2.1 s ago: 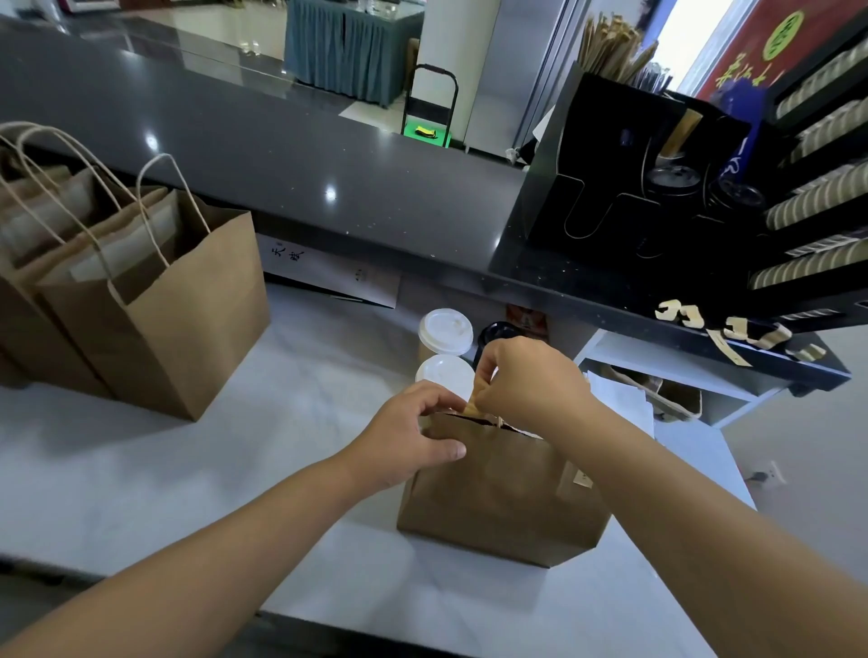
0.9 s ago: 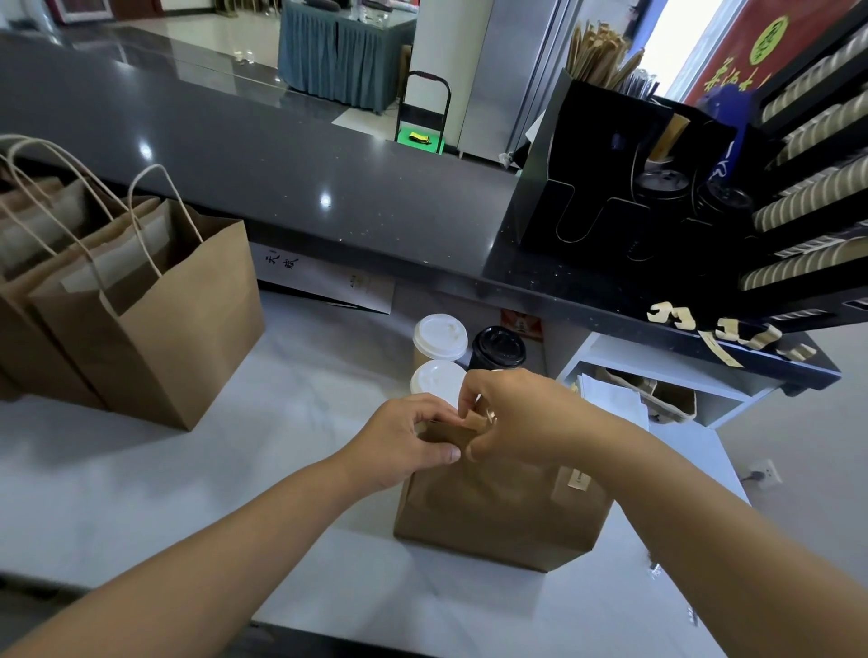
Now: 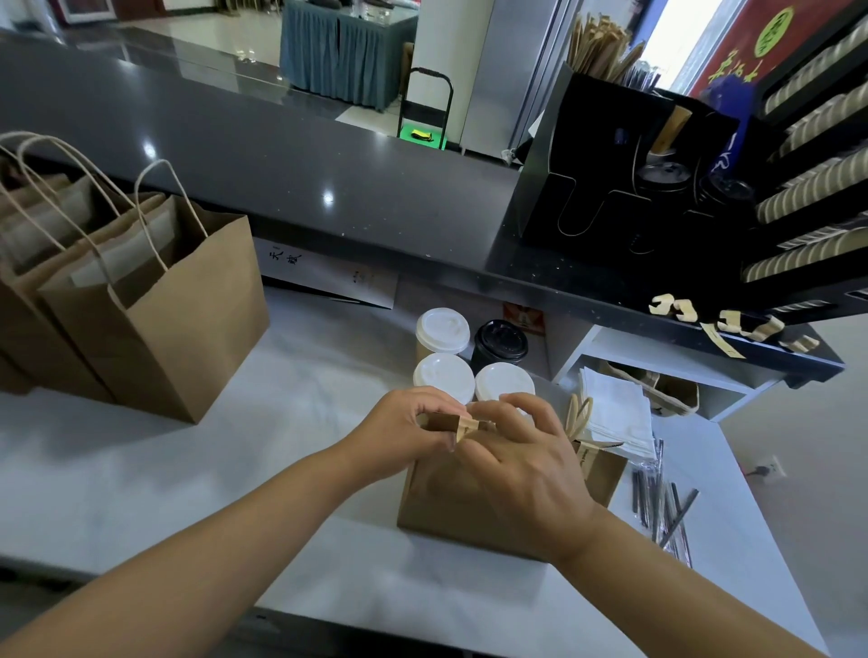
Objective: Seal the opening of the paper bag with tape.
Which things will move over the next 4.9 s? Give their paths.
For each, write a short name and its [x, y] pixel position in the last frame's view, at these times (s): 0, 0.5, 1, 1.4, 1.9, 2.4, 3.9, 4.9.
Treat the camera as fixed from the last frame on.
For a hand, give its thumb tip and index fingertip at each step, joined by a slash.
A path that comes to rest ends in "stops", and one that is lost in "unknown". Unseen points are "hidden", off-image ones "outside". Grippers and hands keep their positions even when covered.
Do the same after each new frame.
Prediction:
brown paper bag: [468, 499] [471, 501] [514, 473] [519, 473] [519, 473] [518, 472] [535, 481] [475, 493]
tan tape strip: [465, 427] [466, 426] [477, 429] [480, 433] [479, 426] [478, 423] [487, 431] [417, 434]
left hand: [454, 439]/[473, 423] [448, 435]/[475, 420] [461, 433]/[486, 417] [489, 416]/[481, 419] [489, 432]/[482, 423] [488, 437]/[485, 413] [484, 442]/[508, 395] [298, 457]/[319, 431]
right hand: [472, 435]/[476, 454] [463, 447]/[465, 451] [628, 382]/[615, 365] [584, 430]/[580, 421] [574, 445]/[573, 434] [574, 452]/[564, 433] [579, 453]/[580, 443] [517, 410]/[510, 417]

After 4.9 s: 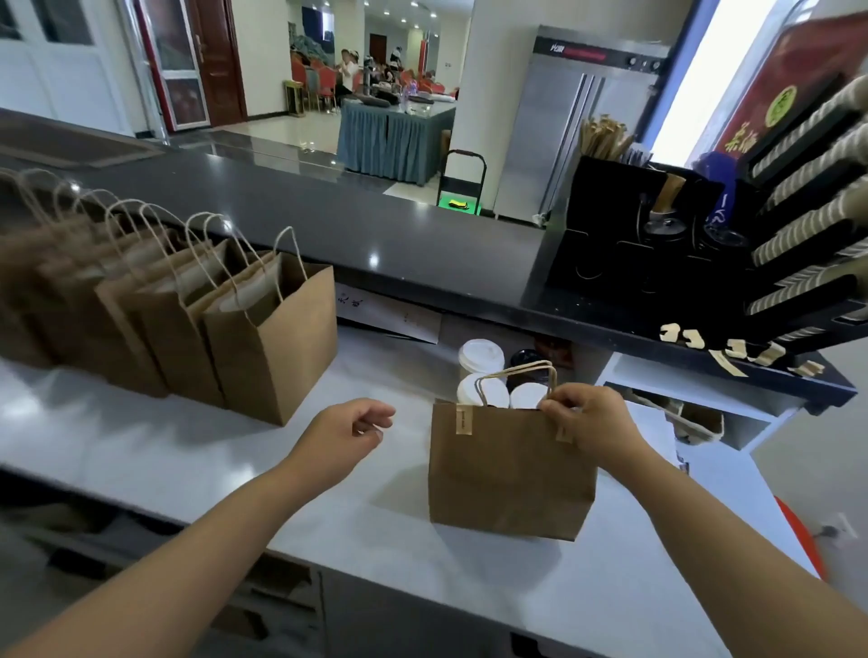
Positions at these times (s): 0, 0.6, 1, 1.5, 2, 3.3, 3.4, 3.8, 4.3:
brown paper bag: [510, 468] [289, 464] [103, 455] outside outside outside outside outside outside
tan tape strip: [464, 421] [170, 426] outside outside outside outside outside outside outside
left hand: [376, 431]/[393, 412] [163, 442]/[144, 376] outside outside outside outside outside outside outside
right hand: [541, 402]/[537, 407] [268, 388]/[262, 393] [34, 362]/[24, 369] outside outside outside outside outside outside

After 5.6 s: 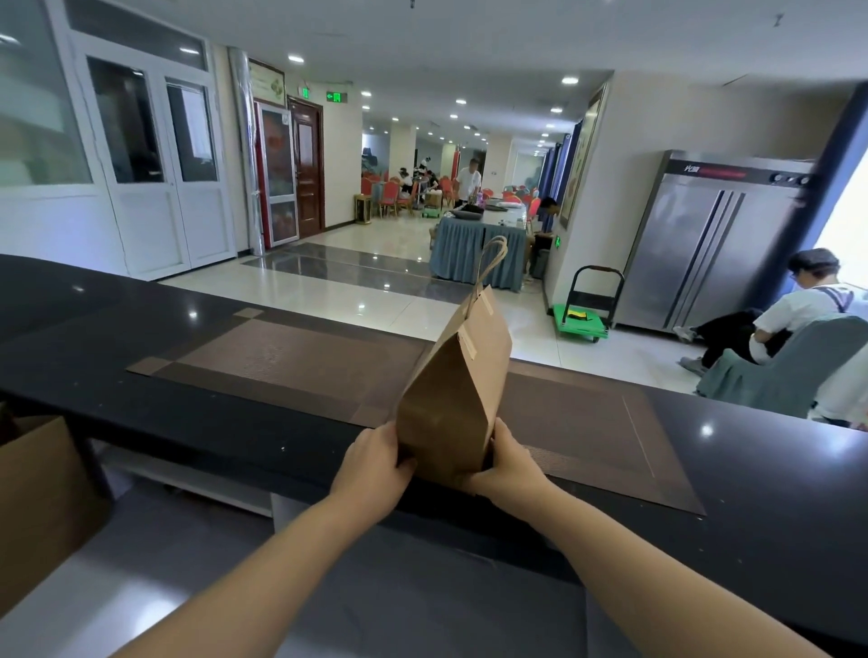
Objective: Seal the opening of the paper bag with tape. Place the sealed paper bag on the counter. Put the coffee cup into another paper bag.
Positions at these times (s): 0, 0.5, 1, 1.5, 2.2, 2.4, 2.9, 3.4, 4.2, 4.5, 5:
brown paper bag: [457, 393] [456, 367] [459, 365] [461, 359] [461, 359] hidden hidden hidden hidden hidden hidden
left hand: [410, 456]/[409, 447] [406, 413]/[418, 398] [413, 409]/[415, 386] [469, 466]/[473, 432] outside unknown
right hand: [442, 478]/[472, 416] [454, 430]/[473, 392] [465, 437]/[487, 396] [514, 479]/[505, 465] outside unknown

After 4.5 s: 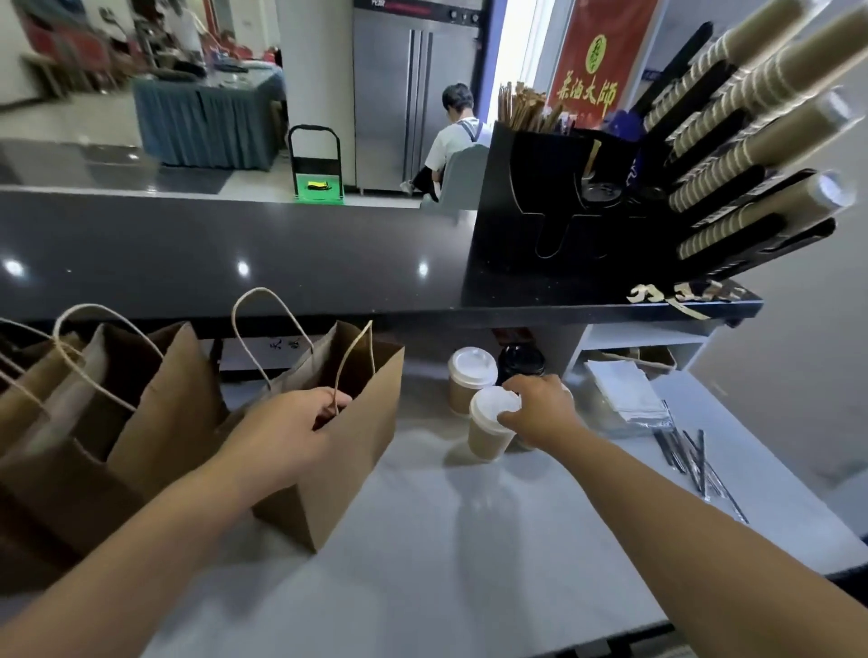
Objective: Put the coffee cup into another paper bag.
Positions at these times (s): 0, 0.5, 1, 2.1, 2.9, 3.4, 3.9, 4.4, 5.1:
brown paper bag: [325, 434] [354, 447] [346, 451] [347, 455] [337, 451] [334, 448] [335, 449] [365, 439] [376, 449]
paper coffee cup with white lid: [491, 422] [490, 422] [478, 359] [337, 399] [311, 450] [306, 462] [306, 462] [344, 443] [344, 443]
left hand: [343, 420]/[360, 392] [299, 441]/[354, 436] [284, 393]/[299, 369] [293, 484]/[261, 368] [291, 472]/[269, 358] [290, 471]/[270, 356] [295, 477]/[285, 361] [309, 466]/[309, 356] [337, 420]/[344, 364]
right hand: [500, 413]/[504, 385] [484, 425]/[503, 394] [478, 368]/[490, 323] [344, 423]/[303, 355] [326, 452]/[271, 418] [318, 464]/[266, 431] [319, 468]/[266, 428] [401, 335]/[397, 339] [466, 388]/[462, 342]

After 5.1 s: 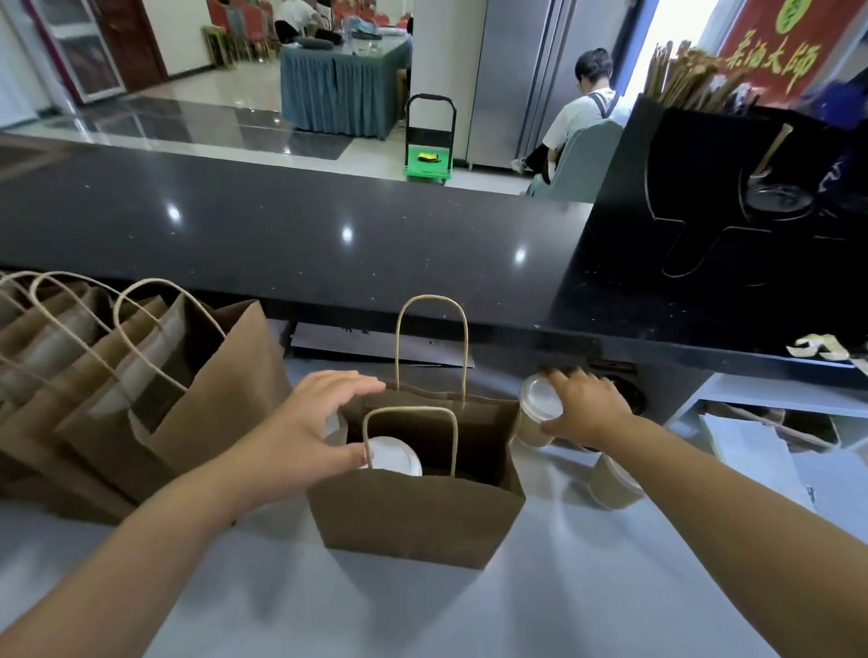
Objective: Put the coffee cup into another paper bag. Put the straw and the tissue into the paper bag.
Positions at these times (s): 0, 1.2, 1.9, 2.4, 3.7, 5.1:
brown paper bag: [418, 482] [417, 489] [419, 489] [419, 486] [418, 489] [570, 524]
paper coffee cup with white lid: [540, 408] [459, 445] [468, 476] [468, 475] [516, 456] [516, 456]
left hand: [375, 450]/[391, 389] [388, 485]/[392, 396] [394, 488]/[400, 399] [392, 485]/[399, 398] [360, 500]/[337, 372] [519, 473]/[524, 426]
right hand: [538, 424]/[543, 367] [477, 491]/[431, 402] [477, 464]/[446, 419] [466, 472]/[449, 431] [516, 422]/[523, 432] outside

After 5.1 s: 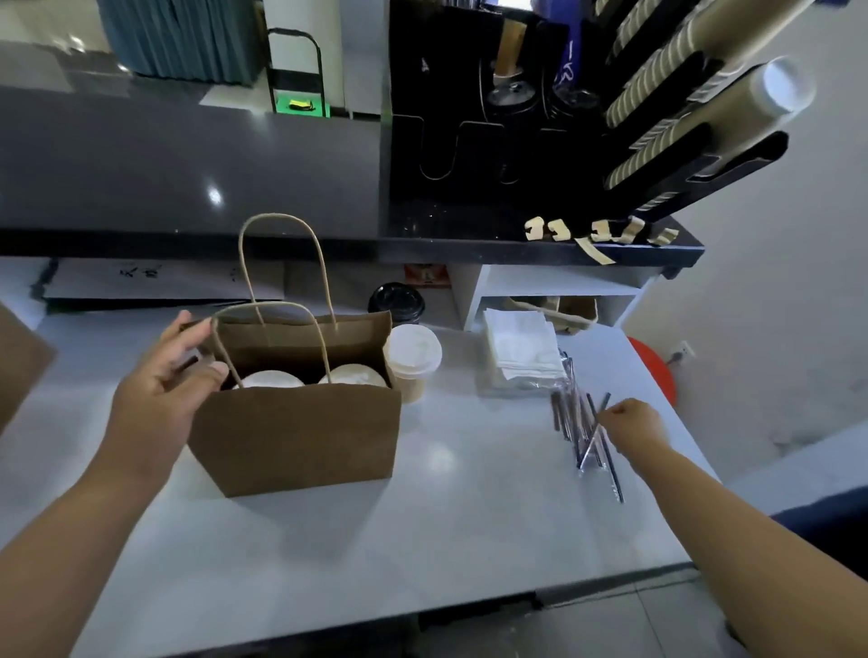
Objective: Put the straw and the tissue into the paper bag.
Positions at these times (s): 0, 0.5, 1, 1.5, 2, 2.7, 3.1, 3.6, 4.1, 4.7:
wrapped dark straws: [601, 441] [609, 447] [614, 428] [478, 258] [328, 359] [307, 333] [304, 336] stops
left hand: [215, 363]/[214, 315] [229, 351]/[224, 311] [228, 347]/[231, 310] [237, 365]/[229, 309] [220, 383]/[226, 319] [229, 386]/[230, 326] [226, 389]/[231, 325] [230, 381]/[235, 321] [226, 374]/[236, 317] [225, 376]/[238, 319]
right hand: [614, 412]/[615, 428] [600, 440]/[616, 448] [611, 435]/[615, 433] [459, 265]/[463, 259] [292, 349]/[293, 351] [299, 324]/[288, 330] [305, 352]/[304, 361] [407, 261]/[397, 261] [501, 344]/[504, 337] [506, 350]/[509, 352]

